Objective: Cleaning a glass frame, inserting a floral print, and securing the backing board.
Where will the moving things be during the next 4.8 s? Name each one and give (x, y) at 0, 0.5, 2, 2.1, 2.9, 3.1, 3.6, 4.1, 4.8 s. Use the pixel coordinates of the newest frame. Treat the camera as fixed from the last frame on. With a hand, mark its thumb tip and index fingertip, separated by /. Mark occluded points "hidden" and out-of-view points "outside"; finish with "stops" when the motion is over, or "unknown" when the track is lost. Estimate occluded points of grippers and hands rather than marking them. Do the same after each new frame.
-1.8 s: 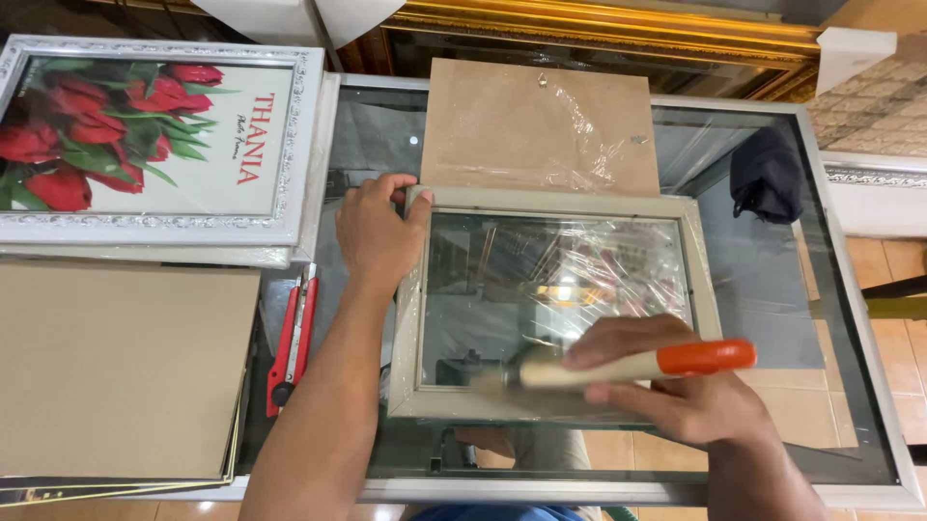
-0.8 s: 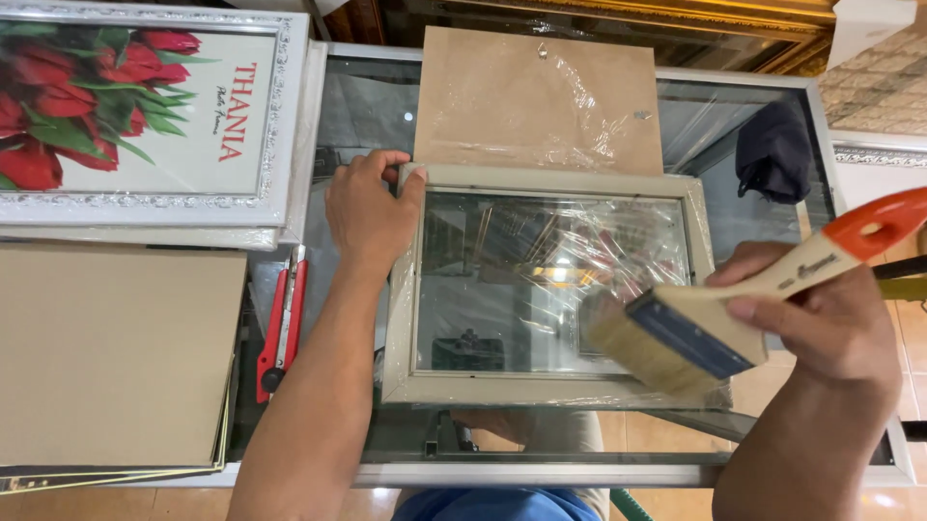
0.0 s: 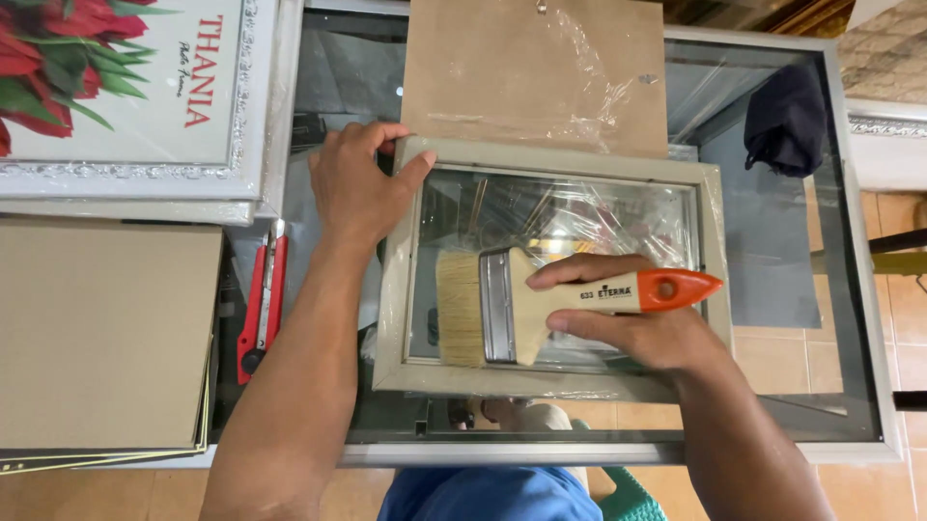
wide paintbrush with orange-tipped handle: (565, 300) (720, 253) (616, 232) (509, 217) (562, 153) (769, 173) (711, 234) (671, 145) (557, 293)
beige picture frame with glass pane: (552, 269) (551, 281) (545, 278) (548, 282) (546, 292) (550, 290) (548, 285) (546, 286) (554, 294)
left hand: (429, 164)/(408, 139) (421, 185)/(405, 162) (416, 178)/(395, 155) (398, 165)/(393, 166) (416, 177)/(396, 172) (415, 174)/(398, 174) (437, 177)/(425, 166) (436, 179)/(423, 168) (424, 174)/(421, 165)
right hand: (551, 327)/(537, 287) (707, 271)/(696, 238) (606, 243)/(584, 199) (519, 244)/(499, 189) (547, 166)/(545, 142) (762, 182)/(757, 167) (728, 247)/(696, 226) (666, 160)/(655, 131) (565, 300)/(561, 294)

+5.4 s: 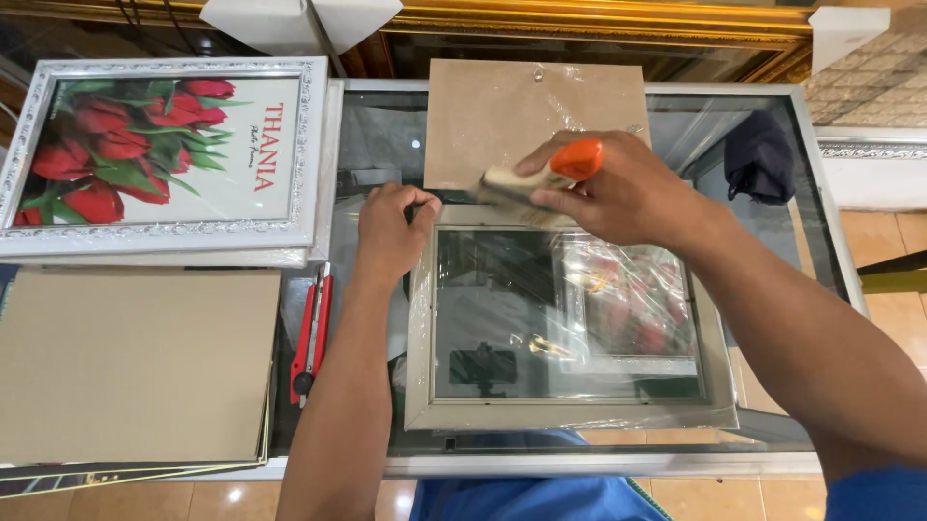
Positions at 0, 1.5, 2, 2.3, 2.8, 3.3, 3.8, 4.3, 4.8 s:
wide paintbrush with orange-tipped handle: (529, 184) (793, 244) (668, 325) (687, 145) (660, 185) (638, 244) (581, 136) (532, 136) (516, 192)
left hand: (434, 206)/(436, 206) (474, 217)/(458, 174) (665, 361)/(654, 329) (677, 173)/(672, 145) (664, 231)/(647, 208) (645, 291)/(636, 262) (576, 173)/(595, 136) (542, 172)/(529, 157) (526, 234)/(502, 227)
right hand: (536, 200)/(528, 174) (794, 259)/(786, 226) (802, 186)/(720, 191) (777, 186)/(697, 170) (667, 217)/(661, 210) stops

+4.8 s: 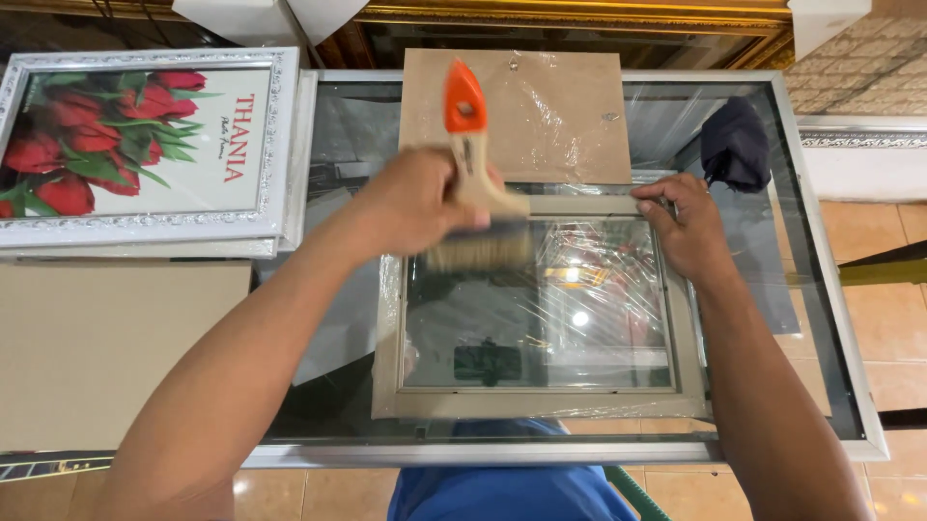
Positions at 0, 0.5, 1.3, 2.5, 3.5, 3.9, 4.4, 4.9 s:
wide paintbrush with orange-tipped handle: (472, 181) (429, 209) (624, 350) (415, 352) (499, 246) (591, 213) (766, 337) (767, 275)
beige picture frame with glass pane: (536, 302) (538, 300) (525, 298) (517, 307) (531, 296) stops
left hand: (481, 223)/(460, 217) (428, 251)/(439, 217) (647, 368)/(639, 334) (432, 379)/(410, 328) (429, 205)/(409, 195) stops
right hand: (641, 207)/(635, 194) (641, 205)/(637, 192) (641, 202)/(635, 189) (468, 409)/(431, 294) (501, 250)/(484, 234) (566, 225)/(545, 201) (767, 375)/(745, 329) (749, 199)/(788, 154)

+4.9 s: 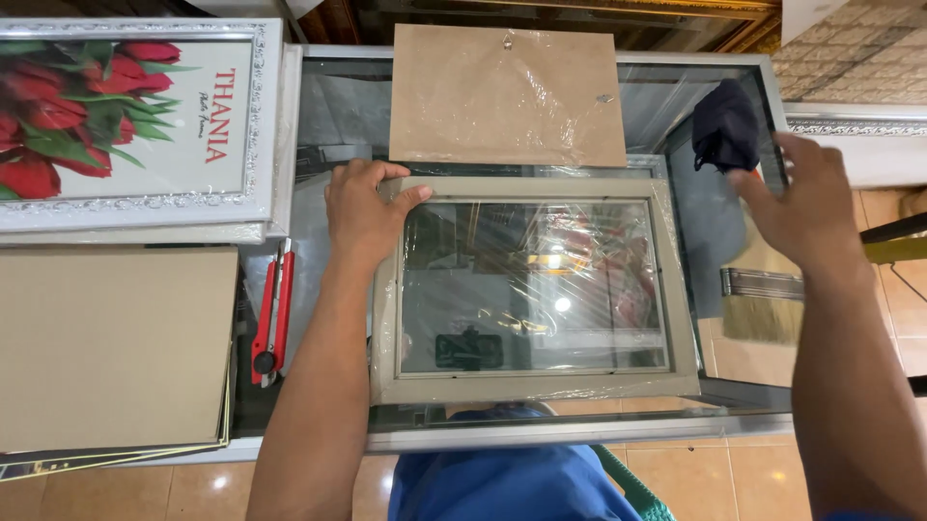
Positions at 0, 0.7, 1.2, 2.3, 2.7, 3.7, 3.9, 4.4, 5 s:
dark navy cleaning cloth: (726, 127) (620, 249) (481, 264) (469, 249) (415, 311) (566, 299) (622, 279) (572, 261) (412, 226)
left hand: (425, 194)/(406, 182) (409, 182)/(402, 185) (420, 184)/(404, 186) (408, 174)/(400, 187) (415, 176)/(402, 186) (417, 184)/(401, 189) (418, 182)/(402, 188) (417, 183)/(402, 189) (411, 176)/(401, 188)
right hand: (741, 183)/(779, 139) (626, 265)/(617, 233) (487, 285)/(477, 252) (476, 261)/(482, 227) (437, 341)/(419, 309) (565, 319)/(559, 289) (619, 297)/(637, 275) (568, 277)/(586, 256) (425, 242)/(424, 212)

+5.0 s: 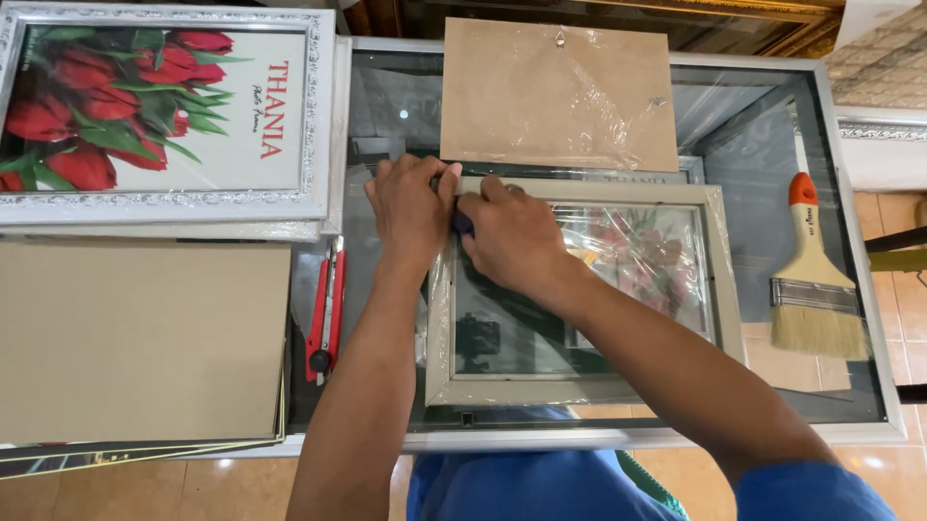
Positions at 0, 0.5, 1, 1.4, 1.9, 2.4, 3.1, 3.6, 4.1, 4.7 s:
dark navy cleaning cloth: (463, 221) (464, 224) (695, 227) (707, 356) (469, 334) (566, 289) (565, 270) (695, 270) (522, 230) (460, 224)
right hand: (473, 238)/(472, 208) (473, 238)/(469, 213) (694, 227)/(690, 211) (709, 380)/(699, 352) (482, 356)/(476, 323) (558, 304)/(577, 284) (561, 286)/(582, 268) (689, 278)/(704, 257) (522, 248)/(532, 224) (467, 242)/(474, 218)

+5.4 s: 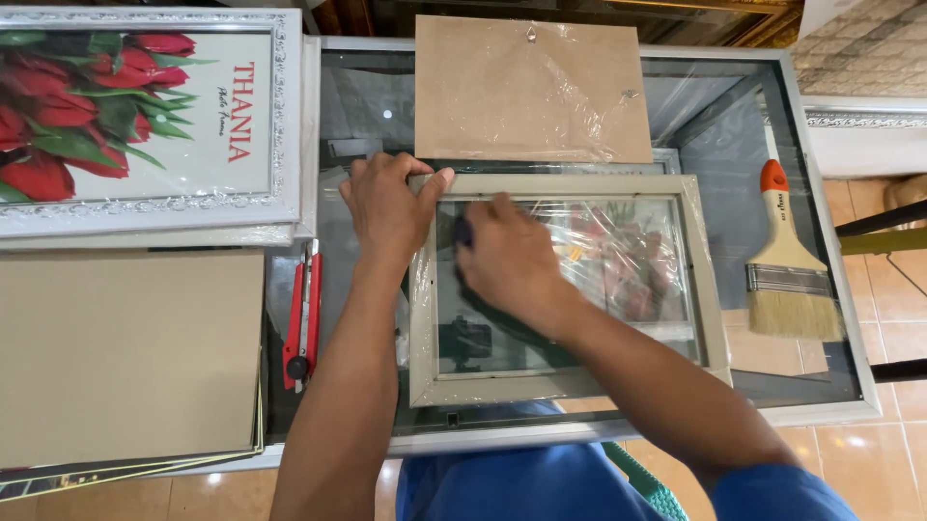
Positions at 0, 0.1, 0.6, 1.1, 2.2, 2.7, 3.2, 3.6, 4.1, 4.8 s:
dark navy cleaning cloth: (463, 232) (441, 232) (658, 232) (658, 233) (657, 236) (652, 231) (603, 233) (508, 261) (531, 249) (483, 234)
right hand: (464, 251)/(475, 225) (449, 253)/(459, 226) (652, 233)/(668, 220) (649, 228)/(663, 216) (646, 232)/(662, 218) (642, 235)/(660, 218) (593, 247)/(614, 229) (502, 278)/(512, 245) (528, 271)/(552, 236) (477, 257)/(491, 228)

